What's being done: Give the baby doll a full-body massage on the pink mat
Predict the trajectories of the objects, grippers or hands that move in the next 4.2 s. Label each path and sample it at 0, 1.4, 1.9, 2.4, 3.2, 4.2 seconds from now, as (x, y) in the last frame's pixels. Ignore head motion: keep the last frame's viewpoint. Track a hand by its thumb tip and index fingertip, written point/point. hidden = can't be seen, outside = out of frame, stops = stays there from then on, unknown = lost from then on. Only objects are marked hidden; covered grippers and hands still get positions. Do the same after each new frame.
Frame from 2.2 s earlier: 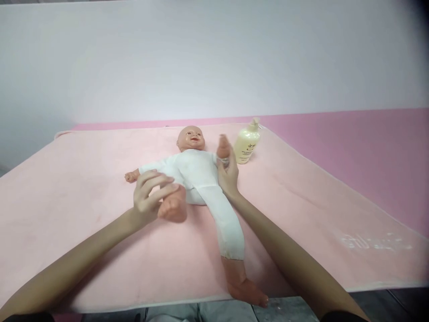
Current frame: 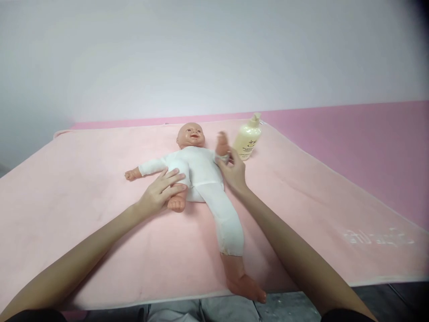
left hand: (177, 200)/(183, 190) (183, 207)/(186, 191) (191, 254)/(188, 254) (183, 199)/(187, 186) (177, 212)/(180, 210) (180, 219)/(186, 214)

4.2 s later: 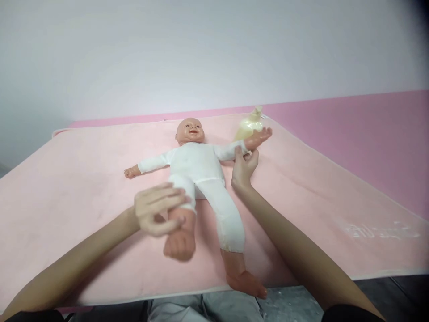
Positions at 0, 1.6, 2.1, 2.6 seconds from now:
left hand: (179, 217)/(185, 212) (184, 240)/(186, 240) unknown
right hand: (238, 148)/(244, 143) (244, 148)/(251, 143) (230, 149)/(235, 139) (226, 152)/(230, 142)

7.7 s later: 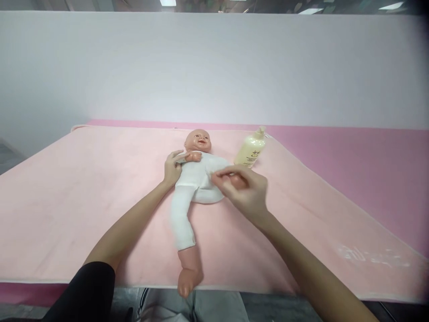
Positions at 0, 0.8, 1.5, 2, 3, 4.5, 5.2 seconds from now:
left hand: (177, 163)/(185, 152) (172, 157)/(164, 145) (168, 157)/(158, 147) unknown
right hand: (223, 179)/(219, 179) (241, 205)/(237, 207) (234, 278)/(218, 271) (236, 185)/(229, 187) (260, 162)/(261, 162) (274, 161)/(260, 169) (253, 163)/(257, 170)

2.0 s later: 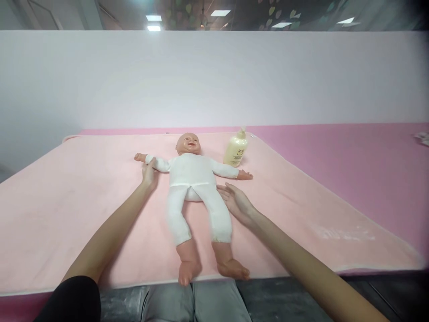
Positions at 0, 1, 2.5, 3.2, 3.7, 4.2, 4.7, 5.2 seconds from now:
right hand: (226, 182)/(219, 184) (246, 160)/(247, 160) (258, 158)/(247, 167) (239, 161)/(244, 167) (253, 158)/(248, 167) (246, 158)/(246, 168) (238, 161)/(242, 167) (239, 164)/(243, 169)

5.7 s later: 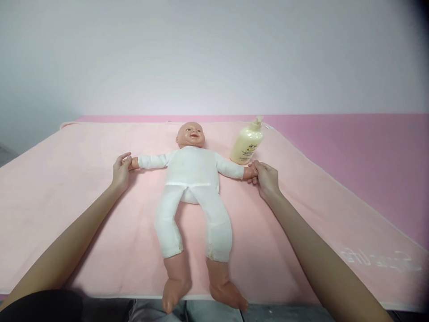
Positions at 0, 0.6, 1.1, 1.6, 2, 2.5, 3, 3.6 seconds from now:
left hand: (131, 156)/(131, 154) (128, 155)/(131, 154) (122, 156)/(127, 154) (129, 156)/(130, 153) (122, 154)/(123, 152) (131, 156)/(131, 153) stops
right hand: (252, 158)/(251, 166) (248, 162)/(252, 166) (253, 159)/(252, 167) (248, 163)/(251, 167) (254, 158)/(252, 167) (248, 162)/(251, 167) stops

